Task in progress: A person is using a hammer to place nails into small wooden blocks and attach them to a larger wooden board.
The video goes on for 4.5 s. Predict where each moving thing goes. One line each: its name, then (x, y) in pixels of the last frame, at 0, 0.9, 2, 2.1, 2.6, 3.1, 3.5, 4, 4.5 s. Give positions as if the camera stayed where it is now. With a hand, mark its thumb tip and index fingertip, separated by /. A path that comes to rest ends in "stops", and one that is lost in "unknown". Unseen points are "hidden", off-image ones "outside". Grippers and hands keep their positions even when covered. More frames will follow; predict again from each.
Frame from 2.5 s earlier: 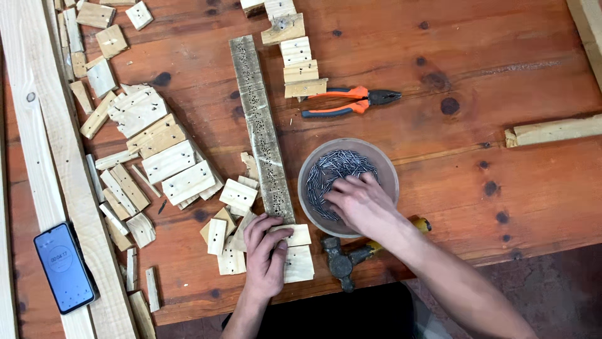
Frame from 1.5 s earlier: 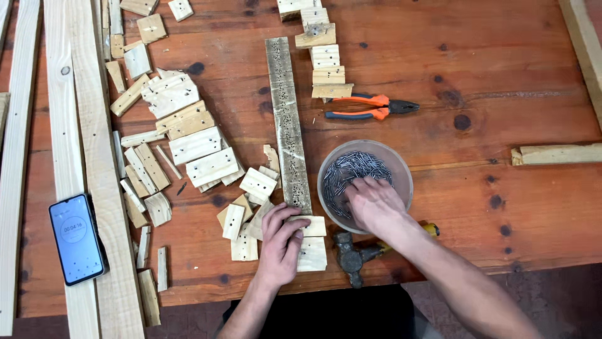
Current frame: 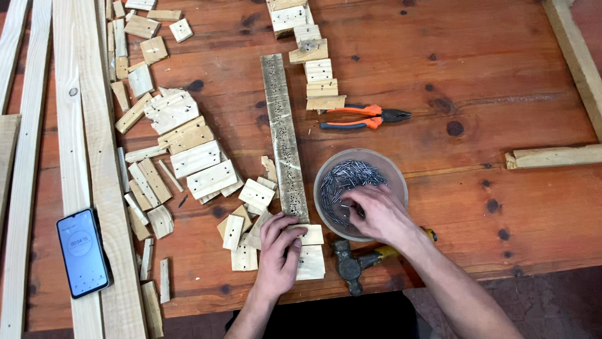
hammer with yellow handle: (374, 257) (374, 257) (382, 272) (375, 258) (362, 257) (350, 242) (331, 243) (351, 243) (347, 250)
small steel nail: (345, 206) hidden (294, 241) (294, 240) hidden hidden hidden hidden hidden
left hand: (297, 240)/(305, 232) (299, 242)/(294, 241) (295, 241)/(292, 240) (295, 241)/(292, 240) (291, 248)/(284, 226) (296, 255)/(282, 223) stops
right hand: (352, 211)/(344, 200) (300, 241)/(297, 239) (390, 278)/(394, 262) (385, 273)/(394, 270) (373, 276)/(374, 267) (368, 258)/(368, 275) (348, 254)/(360, 272) (364, 258)/(363, 256) (364, 268)/(361, 261)

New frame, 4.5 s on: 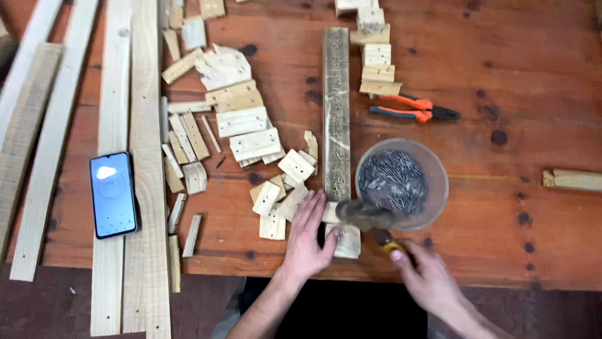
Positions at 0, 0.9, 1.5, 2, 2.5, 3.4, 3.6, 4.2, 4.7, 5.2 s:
hammer with yellow handle: (381, 235) (398, 255) (419, 263) (413, 253) (412, 248) (429, 244) stops
long weathered board with nail holes: (337, 138) (337, 138) (337, 138) (337, 138) (337, 138) (337, 138) (337, 138) (342, 155) stops
narrow pale wooden block: (336, 213) (345, 208) (345, 208) (345, 208) (345, 208) (345, 208) (345, 208) (355, 234) stops
wide greyish wooden block: (293, 201) (293, 201) (293, 201) (305, 203) (315, 185) (359, 182) (356, 180) (359, 207) (351, 203) (348, 206)
left hand: (336, 229)/(325, 196) (365, 262)/(323, 213) (361, 253)/(342, 220) (304, 220)/(296, 198) (306, 193)/(313, 179) (356, 190)/(359, 184) (354, 188)/(357, 175) (354, 218)/(360, 195) (343, 217)/(351, 203) (343, 219)/(347, 203)
right hand: (397, 255)/(391, 249) (407, 275)/(406, 257) (433, 280)/(436, 256) (423, 261)/(423, 243) (417, 260)/(415, 243) (418, 262)/(421, 240) (428, 237)/(424, 226) (395, 191)/(396, 190) (357, 213)/(356, 209) (357, 209)/(353, 210)

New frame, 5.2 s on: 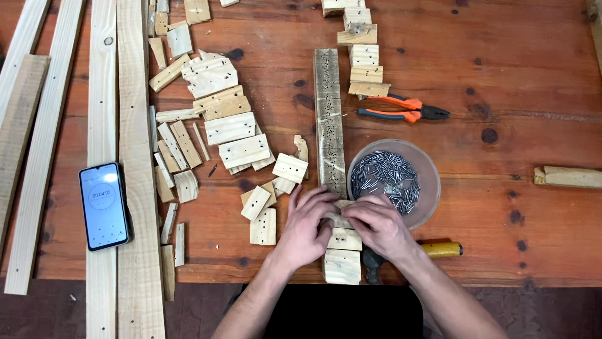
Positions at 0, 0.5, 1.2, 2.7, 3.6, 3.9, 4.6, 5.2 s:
hammer with yellow handle: (414, 251) (414, 251) (401, 253) (418, 264) (423, 248) stops
long weathered board with nail holes: (331, 162) (331, 162) (331, 162) (331, 162) (331, 162) (331, 162) (332, 187) (332, 190)
narrow pale wooden block: (343, 239) (343, 239) (343, 239) (343, 239) (343, 239) (343, 239) (343, 272) (339, 273)
wide greyish wooden block: (339, 213) (344, 214) (344, 214) (341, 216) (341, 216) (341, 216) (346, 249) (344, 248)
pale wooden block with chipped corner: (262, 228) (262, 228) (262, 228) (262, 228) (339, 182) (343, 186) (347, 214) (348, 214)
left hand: (333, 226)/(337, 210) (344, 220)/(342, 219) (342, 220)/(342, 221) (290, 229)/(274, 218) (326, 198)/(333, 181) (336, 194)/(338, 189) (350, 216)/(345, 214) (348, 215)/(343, 214)
right hand: (346, 216)/(342, 217) (373, 235)/(363, 230) (407, 268)/(411, 277) (425, 278)/(427, 251) (408, 265)/(415, 245) (407, 261)/(415, 239) (392, 218)/(392, 213) (374, 187)/(375, 185)

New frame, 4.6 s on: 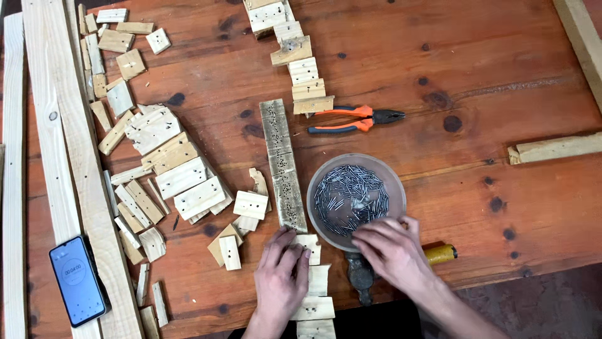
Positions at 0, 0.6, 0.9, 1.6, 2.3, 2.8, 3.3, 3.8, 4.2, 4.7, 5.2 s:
hammer with yellow handle: (390, 266) (390, 266) (390, 266) (390, 266) (390, 266) (390, 266) (374, 282) (391, 283) (354, 281) (397, 306) (393, 275)
pale wooden block with chipped corner: (304, 250) (303, 250) (303, 251) (299, 251) (296, 256) (295, 254) (300, 258) stops
left hand: (307, 251)/(303, 249) (304, 250)/(301, 249) (303, 251)/(301, 249) (294, 261)/(295, 242) (293, 264)/(295, 244) (295, 263)/(300, 252) (307, 258)/(304, 256) (307, 258)/(304, 252) (297, 264)/(301, 249) (306, 279)/(267, 231) (302, 280)/(295, 239)
right hand: (354, 242)/(353, 236) (338, 207)/(339, 203) (340, 211)/(342, 207) (331, 238)/(331, 238) (309, 256)/(312, 253) (299, 261)/(299, 256) (362, 292)/(358, 268) (393, 285)/(390, 263) (366, 292)/(363, 268) (388, 316)/(378, 268) (398, 285)/(399, 276)

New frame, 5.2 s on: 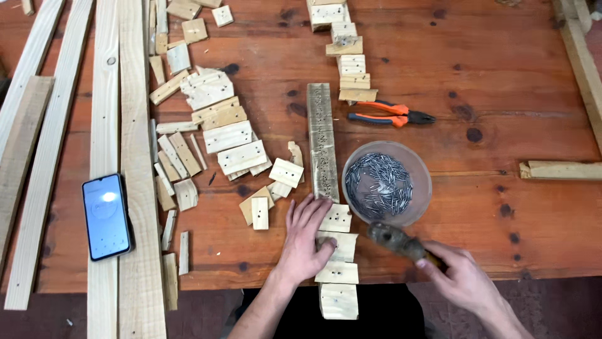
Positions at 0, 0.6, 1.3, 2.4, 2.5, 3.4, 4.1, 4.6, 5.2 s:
hammer with yellow handle: (414, 251) (401, 249) (409, 241) (409, 241) (409, 241) (409, 241) (398, 248) (393, 239) (386, 232)
small steel nail: hidden hidden hidden (349, 209) (336, 211) (327, 215) (328, 217) hidden hidden
left hand: (331, 242)/(331, 202) (335, 236)/(335, 208) (337, 232)/(336, 207) (333, 226)/(336, 206) (332, 222)/(336, 209) (325, 215)/(326, 213) (329, 220)/(329, 218) (325, 232)/(329, 214) (325, 234)/(310, 201)
right hand: (418, 261)/(417, 255) (396, 259)/(400, 239) (387, 196)/(379, 190) (350, 210)/(351, 208) (339, 214)/(342, 212) (381, 241)/(380, 224) (395, 258)/(395, 237) (395, 247)/(400, 253) (400, 240)/(402, 238)

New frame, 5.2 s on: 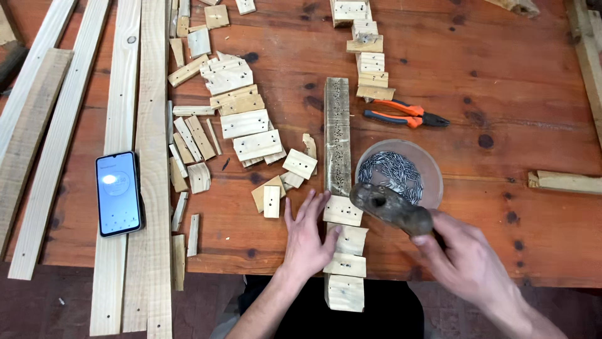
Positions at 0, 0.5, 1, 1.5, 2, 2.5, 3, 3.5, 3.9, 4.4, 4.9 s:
hammer with yellow handle: (414, 221) (382, 210) (420, 244) (424, 242) (415, 228) stops
long weathered board with nail holes: (339, 186) (339, 186) (339, 186) (337, 185) (335, 186) (314, 196) (342, 223) (356, 216) (343, 196) (339, 194) (337, 200)
narrow pale wooden block: (345, 265) (345, 265) (345, 265) (347, 265) (360, 266) (292, 294) (298, 206) (303, 138) (327, 112) (332, 117) (329, 124)
wide greyish wooden block: (348, 239) (348, 239) (348, 239) (349, 240) (357, 235) (304, 260) (313, 207) (320, 164) (331, 134) (333, 139) (329, 145)
pale wooden block with chipped corner: (343, 211) (342, 209) (344, 209) (344, 209) (349, 210) (311, 229) (328, 207) (344, 188) (339, 159) (337, 161) (334, 169)
small pale block with two holes: (272, 202) (272, 202) (272, 202) (272, 202) (272, 202) (272, 202) (272, 202) (272, 202) (272, 202) (272, 202) (260, 203)
left hand: (338, 226)/(324, 193) (339, 227)/(314, 191) (341, 225)/(327, 193) (342, 228)/(323, 191) (377, 230)/(329, 186) (323, 265)/(302, 206) (320, 242)/(347, 231) (321, 258)/(318, 230) (344, 259)/(337, 218) (293, 210)/(273, 189) (266, 214)/(256, 194)
right hand: (417, 234)/(417, 234) (390, 223)/(389, 219) (422, 259)/(420, 241) (411, 261)/(416, 239) (403, 250)/(407, 229) (406, 254)/(411, 223) (400, 245)/(399, 204) (381, 272)/(394, 241) (341, 242)/(363, 225) (336, 252)/(359, 220) (332, 262)/(354, 227)

